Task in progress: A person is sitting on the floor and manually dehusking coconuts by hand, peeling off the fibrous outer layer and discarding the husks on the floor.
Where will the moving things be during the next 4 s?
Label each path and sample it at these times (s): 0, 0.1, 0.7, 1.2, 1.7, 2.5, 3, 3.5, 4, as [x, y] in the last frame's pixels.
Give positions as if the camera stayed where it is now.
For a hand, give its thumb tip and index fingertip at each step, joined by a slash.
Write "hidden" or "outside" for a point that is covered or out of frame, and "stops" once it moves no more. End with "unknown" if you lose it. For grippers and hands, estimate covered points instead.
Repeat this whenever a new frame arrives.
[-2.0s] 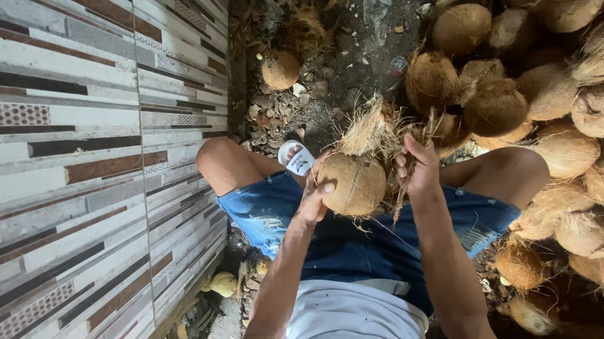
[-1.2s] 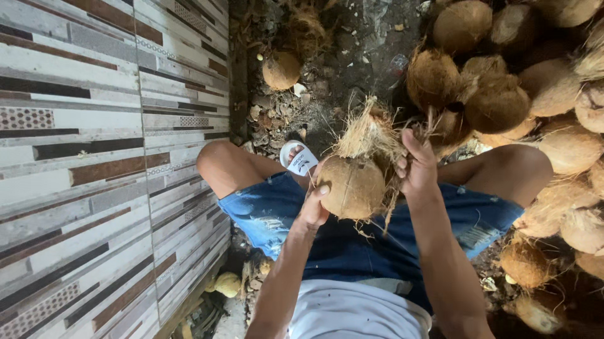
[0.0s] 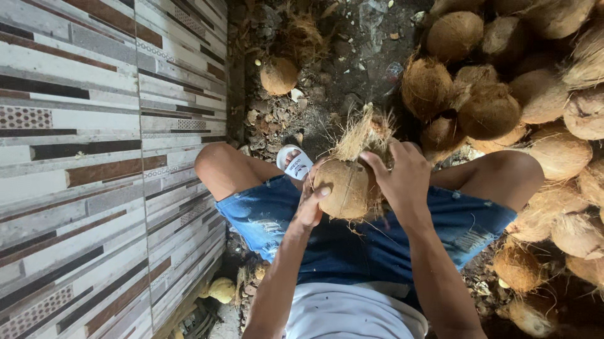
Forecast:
clump of loose husk fibers: [398, 151] [397, 152] [393, 160] [394, 139] [396, 141] [383, 133] [398, 163] [411, 148] [404, 157]
left hand: [324, 193]/[321, 163] [324, 194]/[320, 163] [317, 192]/[329, 170] [332, 193]/[328, 165] [318, 184]/[329, 167] [326, 188]/[329, 167] [313, 177]/[336, 170] [312, 178]/[327, 165] [308, 174]/[325, 162]
right hand: [364, 158]/[388, 151] [371, 153]/[390, 148] [394, 147]/[392, 149] [361, 157]/[401, 153] [385, 148]/[390, 161] [371, 140]/[388, 146] [424, 147]/[406, 165] [396, 145]/[391, 147] [383, 155]/[382, 160]

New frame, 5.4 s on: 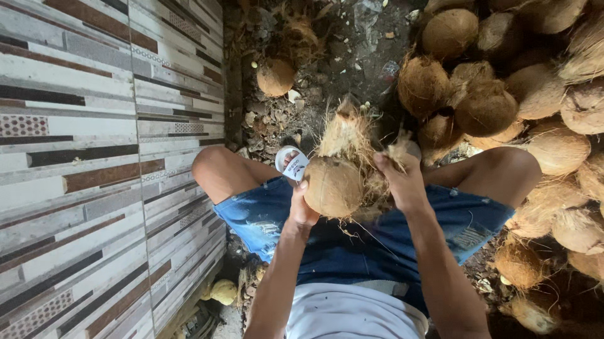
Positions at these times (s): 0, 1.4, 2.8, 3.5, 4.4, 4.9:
partly husked coconut with a fibrous tuft: [335, 177] [331, 177] [332, 166] [329, 166] [326, 167] [311, 161]
clump of loose husk fibers: [397, 155] [388, 175] [387, 175] [390, 150] [374, 165] [376, 191]
left hand: [304, 183]/[316, 166] [298, 180]/[316, 165] [307, 174]/[325, 160] [297, 172]/[316, 160] [289, 172]/[311, 159] [288, 168]/[309, 155]
right hand: [371, 155]/[392, 178] [371, 168]/[386, 180] [388, 173]/[394, 181] [404, 142]/[391, 143] [369, 171]/[372, 172] [384, 192]/[364, 195]

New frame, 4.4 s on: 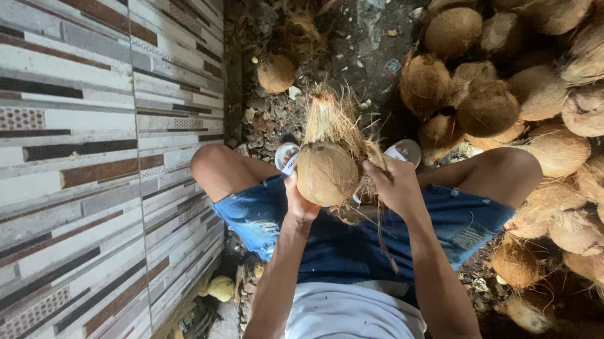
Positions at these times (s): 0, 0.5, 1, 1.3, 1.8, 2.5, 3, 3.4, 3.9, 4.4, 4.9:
partly husked coconut with a fibrous tuft: [327, 165] [313, 159] [303, 149] [314, 149] [324, 162] [319, 162] [321, 157] [318, 152] [312, 149] [309, 148] [297, 142]
clump of loose husk fibers: [377, 164] [380, 190] [375, 205] [388, 211] [404, 161] [375, 180] [379, 194] [377, 208] [384, 195] [366, 207] [398, 190]
left hand: [290, 169]/[312, 157] [290, 165]/[311, 153] [283, 159]/[303, 147] [288, 160]/[308, 147] [287, 167]/[306, 154] [292, 170]/[310, 157] [291, 165]/[307, 150] [287, 160]/[303, 145] [275, 158]/[291, 141] [272, 157]/[293, 139] [261, 157]/[286, 137]
right hand: [371, 169]/[374, 171] [387, 192]/[367, 194] [367, 219]/[348, 186] [381, 227]/[368, 226] [385, 166]/[430, 137] [366, 179]/[361, 183] [372, 197]/[379, 209] [368, 203]/[364, 210] [366, 192]/[367, 172] [347, 202]/[349, 209] [390, 186]/[385, 198]

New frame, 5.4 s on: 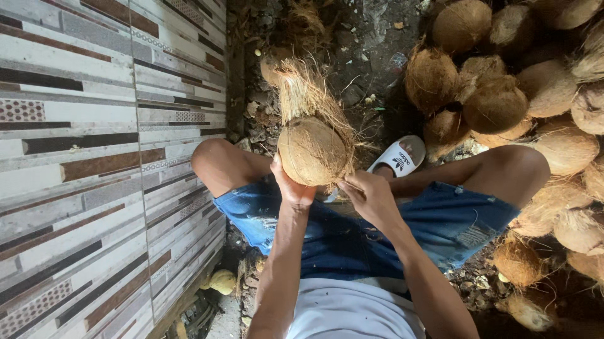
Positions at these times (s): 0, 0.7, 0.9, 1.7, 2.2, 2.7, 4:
partly husked coconut with a fibrous tuft: [312, 142] [305, 129] [296, 137] [309, 148] [310, 147] [319, 141] [328, 147]
clump of loose husk fibers: [388, 205] [364, 237] [401, 195] [397, 171] [365, 127] [345, 41] outside
left hand: [272, 154]/[295, 135] [271, 148]/[295, 127] [264, 150]/[289, 130] [270, 158]/[294, 138] [275, 154]/[296, 142] [292, 149]/[308, 140] [297, 156]/[315, 148]
right hand: [343, 186]/[352, 197] [360, 240]/[366, 254] [392, 199]/[385, 201] [396, 162]/[392, 166] [364, 146]/[364, 132] [344, 69]/[351, 53] [304, 39]/[291, 10]

